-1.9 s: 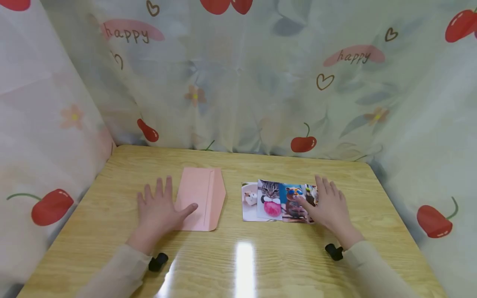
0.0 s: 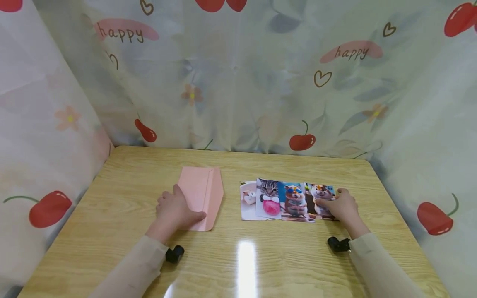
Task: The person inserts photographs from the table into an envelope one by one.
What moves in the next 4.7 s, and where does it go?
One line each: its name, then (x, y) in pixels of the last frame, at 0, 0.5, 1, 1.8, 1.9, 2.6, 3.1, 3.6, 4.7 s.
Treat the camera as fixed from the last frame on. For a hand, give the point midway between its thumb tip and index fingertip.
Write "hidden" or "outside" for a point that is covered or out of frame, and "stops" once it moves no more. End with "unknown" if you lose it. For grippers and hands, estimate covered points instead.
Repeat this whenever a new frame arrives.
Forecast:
pink envelope: (200, 198) (199, 198) (201, 196) (204, 189) (204, 188) (212, 187) (214, 188) (213, 187) (213, 184)
photo of hamster in white outfit: (321, 201) (321, 201) (323, 202) (308, 188) (304, 185) (273, 174) (253, 175) (244, 179) (234, 186)
left hand: (192, 198) (189, 204) (189, 201) (190, 197) (191, 197) (199, 195) (201, 195) (203, 194) (205, 194)
right hand: (325, 192) (325, 193) (327, 195) (319, 180) (315, 178) (286, 174) (269, 173) (259, 176) (245, 180)

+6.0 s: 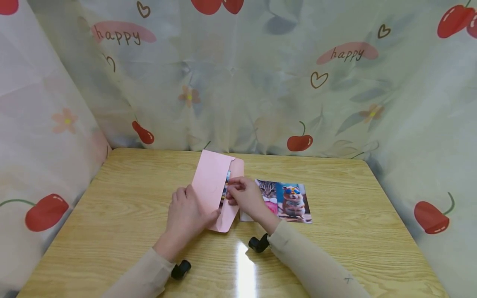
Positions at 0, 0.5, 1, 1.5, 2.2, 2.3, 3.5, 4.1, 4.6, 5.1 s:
pink envelope: (215, 189) (211, 189) (208, 189) stops
photo of hamster in white outfit: (224, 190) (220, 188) (216, 188) stops
photo of hamster with sunglasses on blue: (294, 202) (294, 202) (294, 202) (294, 202) (288, 202) (289, 202) (290, 202) (291, 201) (295, 200) (287, 184)
left hand: (207, 199) (202, 199) (199, 199) stops
right hand: (228, 183) (244, 178) (282, 181) (298, 186) (299, 192) (299, 193) (297, 195) (297, 193) (305, 187) (301, 177)

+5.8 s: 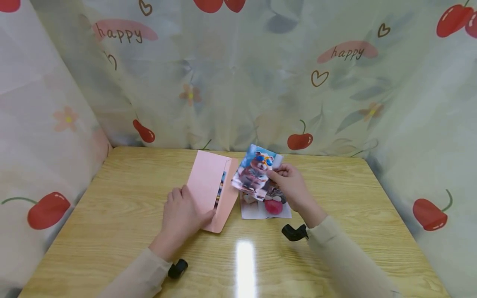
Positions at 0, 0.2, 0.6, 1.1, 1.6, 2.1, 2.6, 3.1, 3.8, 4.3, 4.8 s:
photo of hamster in white outfit: (220, 190) (220, 193) (219, 200) hidden hidden hidden hidden hidden hidden hidden hidden
photo of hamster with sunglasses on blue: (256, 172) (249, 173) (243, 176) (236, 183) (234, 187) (232, 188) (231, 191) (228, 194) (225, 195) (219, 194) (218, 194)
right hand: (269, 171) (263, 172) (257, 174) (248, 179) (246, 181) (242, 180) (242, 182) (235, 185) (229, 186) (246, 179) (277, 179)

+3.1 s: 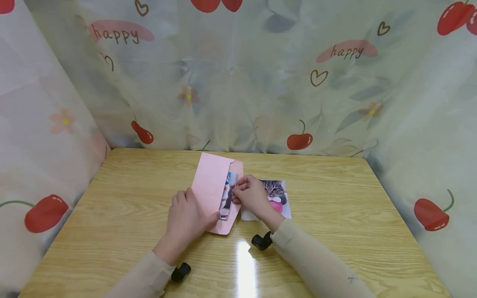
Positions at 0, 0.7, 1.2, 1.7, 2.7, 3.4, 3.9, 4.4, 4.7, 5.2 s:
photo of hamster with sunglasses on blue: (227, 195) (224, 196) (218, 196) stops
right hand: (235, 186) (228, 187) (245, 180) (277, 180) (278, 187) (277, 189) (278, 187) (277, 189) (277, 189) (285, 182)

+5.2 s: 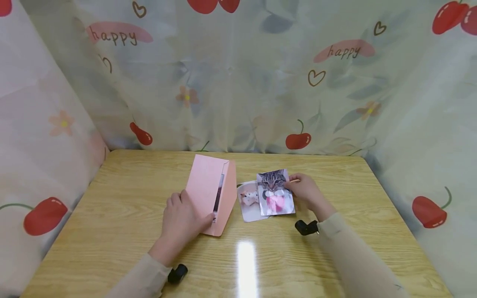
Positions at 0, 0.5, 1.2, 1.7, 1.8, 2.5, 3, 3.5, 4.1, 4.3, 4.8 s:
photo of hamster with sunglasses on blue: (218, 197) (219, 197) (221, 196) (220, 199) (220, 199) (217, 218) hidden hidden hidden hidden hidden
photo of tabby cat with pink pompom: (275, 193) (271, 174) (255, 173) (246, 175) (245, 176) (236, 190) (233, 192) (231, 194) (227, 197) stops
right hand: (284, 181) (284, 171) (269, 171) (261, 171) (260, 172) (249, 183) (243, 184) (240, 185) (232, 188) (230, 188) (226, 188)

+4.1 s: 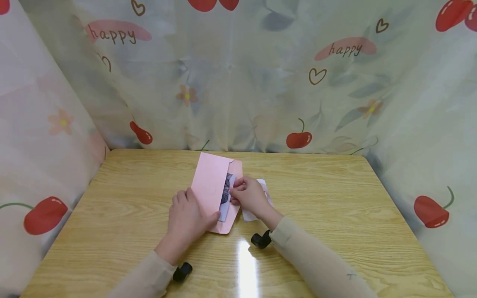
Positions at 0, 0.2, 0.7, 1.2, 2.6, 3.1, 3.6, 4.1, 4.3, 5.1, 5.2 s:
pale photo of white plush toys: (253, 213) (253, 213) (253, 213) (253, 213) (255, 201) (255, 200) (255, 199) (264, 192) (265, 185) (251, 174) (247, 174)
right hand: (232, 187) (231, 187) (227, 188) (243, 179) (261, 188) (261, 189) (262, 189) (273, 181) (277, 175) (265, 167) (262, 168)

